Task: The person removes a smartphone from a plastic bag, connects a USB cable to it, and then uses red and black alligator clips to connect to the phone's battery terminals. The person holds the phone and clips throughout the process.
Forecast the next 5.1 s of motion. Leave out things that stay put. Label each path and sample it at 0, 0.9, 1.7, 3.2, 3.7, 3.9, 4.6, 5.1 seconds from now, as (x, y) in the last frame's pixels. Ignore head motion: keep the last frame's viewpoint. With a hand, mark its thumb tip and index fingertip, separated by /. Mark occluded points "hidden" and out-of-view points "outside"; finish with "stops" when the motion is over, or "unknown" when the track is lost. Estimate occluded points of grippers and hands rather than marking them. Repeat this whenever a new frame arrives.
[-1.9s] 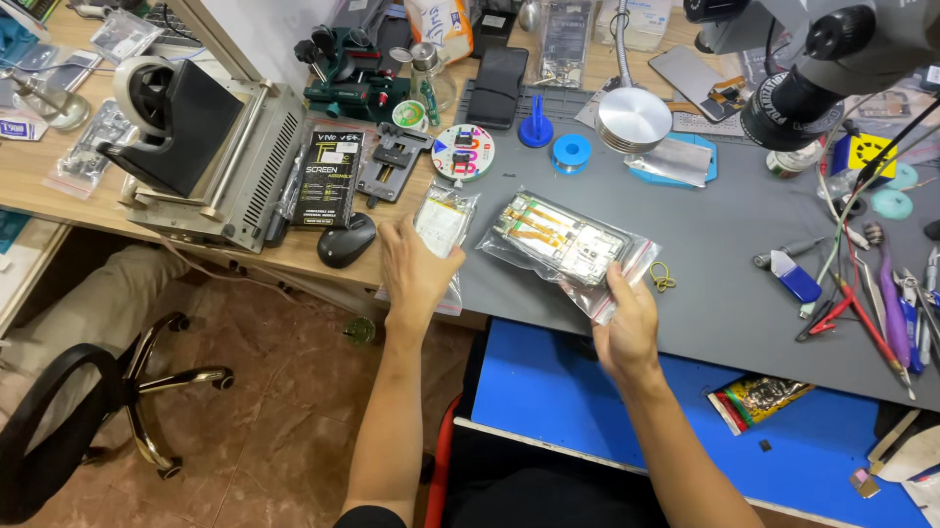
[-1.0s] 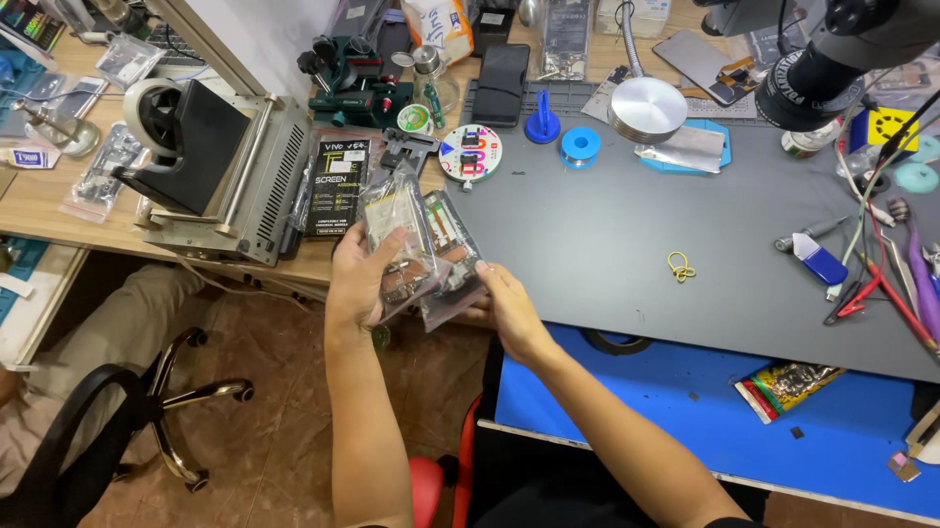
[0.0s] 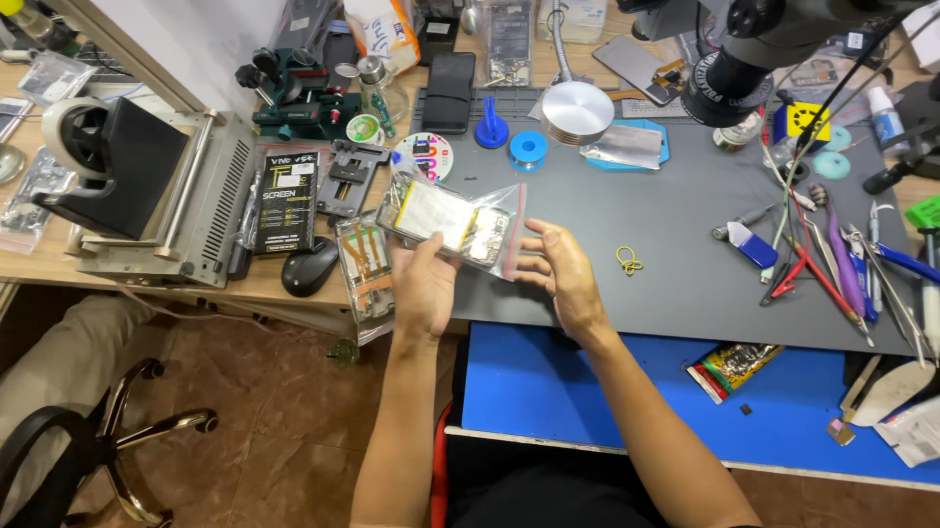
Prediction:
clear zip bag with phone cover parts: (455, 226) (575, 234) (601, 228) (605, 237) (597, 243) (602, 240) (582, 229) (582, 232)
opened smartphone: (448, 224) (561, 247) (587, 238) (591, 244) (586, 250) (592, 246) (575, 243) (573, 248)
silver phone battery with yellow edges: (436, 217) (552, 253) (569, 247) (572, 251) (568, 256) (575, 250) hidden hidden
left hand: (440, 228)/(408, 210) (536, 254)/(523, 237) (590, 292)/(556, 227) (577, 282)/(553, 222) (575, 284)/(557, 225) (573, 284)/(553, 220) (543, 244)/(582, 261) (520, 229)/(596, 263)
right hand: (549, 232)/(529, 221) (640, 205)/(628, 205) (663, 209)/(664, 230) (643, 238)/(638, 225) (636, 244)/(628, 247) (638, 226)/(626, 232) (649, 175)/(628, 183) (633, 167)/(632, 162)

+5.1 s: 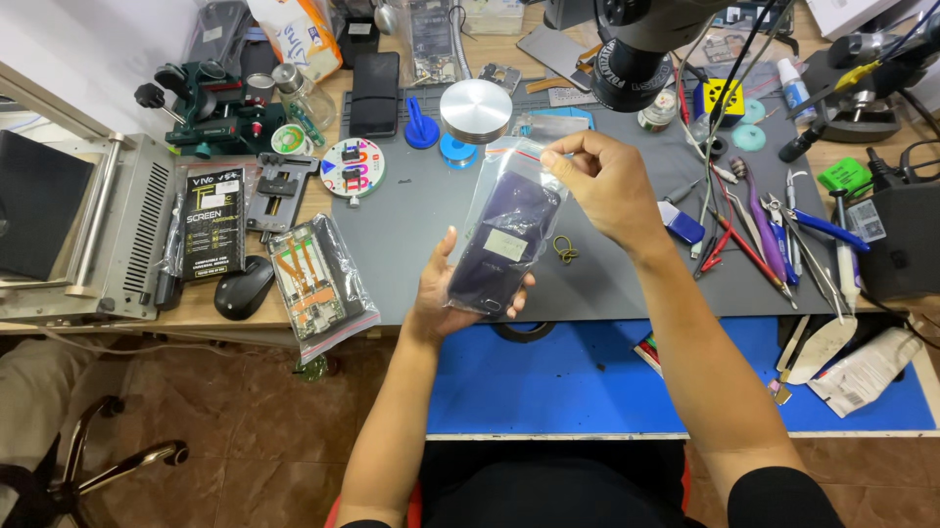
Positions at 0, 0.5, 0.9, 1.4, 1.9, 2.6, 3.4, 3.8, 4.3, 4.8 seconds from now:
clear zip bag with phone cover parts: (508, 227) (504, 223) (516, 212) (533, 218) (486, 225) (415, 226) stops
opened smartphone: (502, 243) (499, 238) (503, 223) (527, 222) (580, 182) (555, 233) (523, 222) (516, 234) (501, 227) (490, 235)
silver phone battery with yellow edges: hidden hidden (489, 232) (515, 226) (568, 184) (547, 241) (527, 232) (520, 241) (526, 237) (600, 229)
left hand: (448, 229)/(526, 257) (470, 235)/(516, 237) (506, 266)/(471, 195) (510, 265)/(480, 199) (478, 259)/(445, 206) (482, 231)/(490, 212) (521, 227)/(522, 204) (535, 227)/(526, 209) (524, 220)/(518, 207) (473, 219)/(508, 206)
right hand: (552, 157)/(551, 153) (545, 150)/(544, 149) (565, 193)/(558, 206) (574, 193)/(562, 200) (644, 166)/(631, 180) (597, 182)/(586, 203) (549, 227)/(559, 212) (543, 225)/(547, 237) (536, 237)/(554, 207) (616, 239)/(605, 228)

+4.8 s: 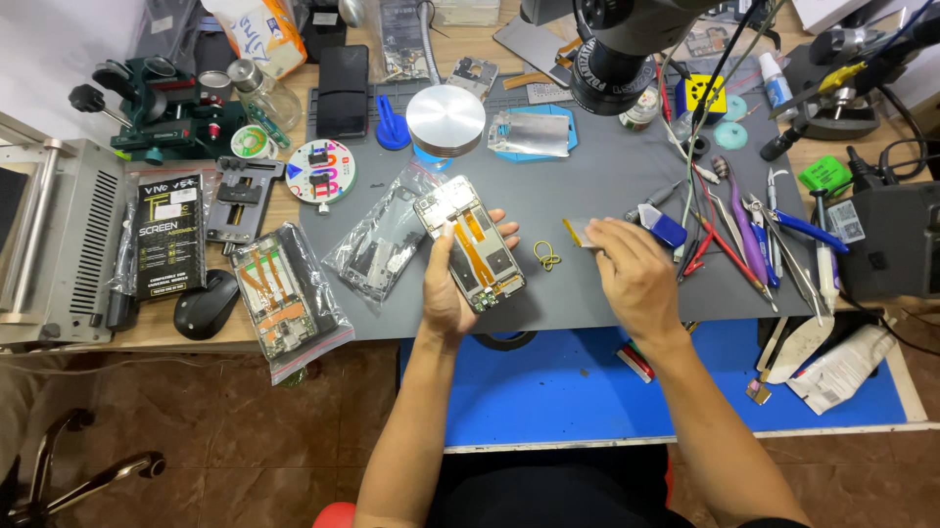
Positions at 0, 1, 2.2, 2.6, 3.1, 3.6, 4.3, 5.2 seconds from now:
opened smartphone: (468, 243) (490, 256) (581, 263) (584, 268) (544, 268) (520, 263) (520, 262) (528, 265)
silver phone battery with yellow edges: (583, 235) (627, 230) (631, 278) stops
left hand: (450, 228)/(487, 213) (496, 242)/(490, 226) (567, 251)/(570, 220) (579, 246)/(587, 223) (547, 250)/(553, 226) (508, 242)/(521, 210) (519, 234)/(532, 217) (539, 244)/(533, 231)
right hand: (599, 245)/(588, 234) (639, 230)/(639, 226) (607, 240)/(607, 224) (607, 244)/(617, 190) (543, 245)/(549, 190) (513, 242)/(518, 181) (579, 236)/(572, 208) (543, 243)/(541, 211)

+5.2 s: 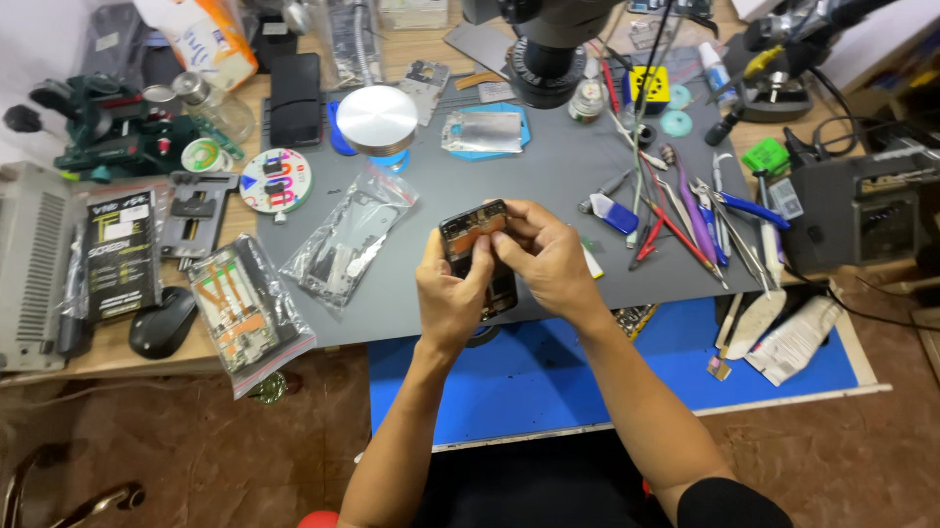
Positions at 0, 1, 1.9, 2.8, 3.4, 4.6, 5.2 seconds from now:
opened smartphone: (479, 258) (474, 225) (500, 236) (485, 243) (499, 247) (518, 223) (504, 212)
silver phone battery with yellow edges: (590, 263) (570, 244) (508, 245) (491, 255) (505, 259) (529, 229) (520, 217)
left hand: (486, 237)/(480, 224) (474, 255)/(449, 189) (505, 246)/(491, 199) (491, 242)/(477, 202) (506, 247)/(505, 217) (516, 229)/(520, 203) (516, 237)/(495, 188)
right hand: (491, 235)/(488, 205) (596, 225)/(598, 229) (533, 226)/(534, 221) (513, 238)/(525, 222) (524, 220)/(524, 208) (630, 250)/(640, 229) (710, 225)/(703, 217)

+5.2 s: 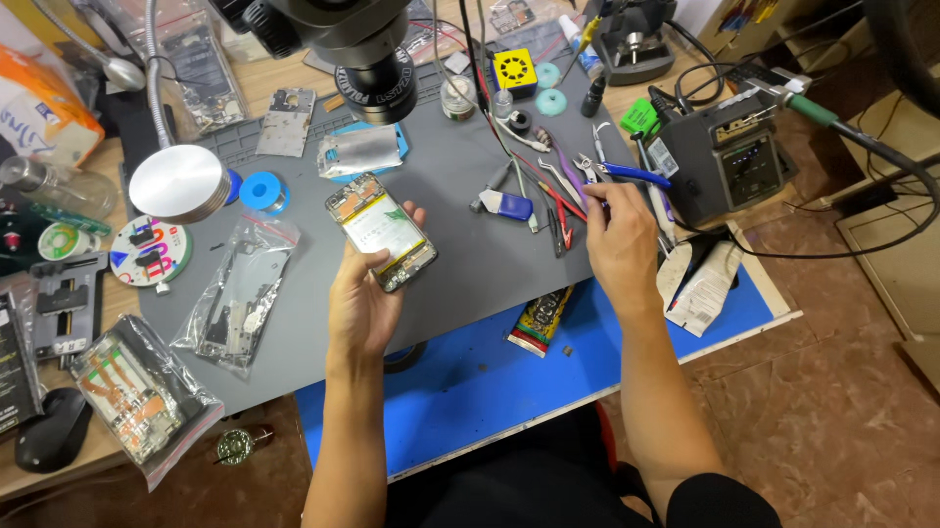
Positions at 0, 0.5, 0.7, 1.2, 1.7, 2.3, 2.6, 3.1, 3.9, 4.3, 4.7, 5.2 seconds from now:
opened smartphone: (380, 232) (371, 232) (385, 228) (381, 242) (373, 242) (378, 253) (385, 254) (364, 251) (364, 250) stops
silver phone battery with yellow edges: (386, 238) (377, 238) (390, 235) (387, 245) (378, 243) (383, 254) (388, 252) (368, 251) stops
white USB cable: (502, 142) (502, 142) (502, 142) (507, 122) (560, 165) (536, 247) (526, 252) (525, 255) (536, 257) (544, 251) (545, 249) (527, 217)
left hand: (392, 257)/(371, 208) (391, 268)/(356, 208) (405, 267)/(373, 206) (406, 274)/(377, 218) (416, 273)/(365, 220) (406, 271)/(379, 229) (403, 265)/(398, 231) (404, 265)/(364, 229) (422, 264)/(371, 227) (425, 260)/(371, 230) (429, 262)/(369, 232) (435, 261)/(348, 234)
right hand: (593, 198)/(584, 192) (608, 187)/(603, 181) (615, 203)/(611, 196) (530, 142)/(538, 138) (530, 229)/(527, 215) (445, 276)/(452, 267) (432, 280)/(441, 270) (429, 279)/(435, 269) (448, 279)/(448, 272) (454, 274)/(453, 265) (455, 275)/(458, 263) (483, 274)/(484, 285)

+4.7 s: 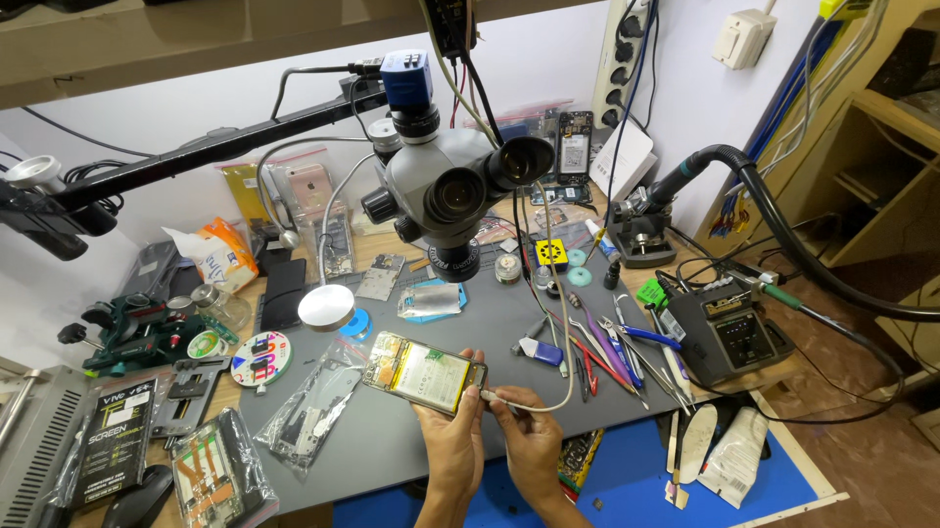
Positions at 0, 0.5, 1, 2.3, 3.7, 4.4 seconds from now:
silver phone battery with yellow edges: (432, 378) (433, 376) (454, 382) stops
white USB cable: (568, 387) (556, 358) (540, 411) (536, 408) stops
right hand: (494, 406)/(498, 395) (517, 400)/(517, 410) (430, 346)/(419, 332) (431, 342)/(429, 340) (430, 346)/(427, 343) (428, 339)/(418, 328)

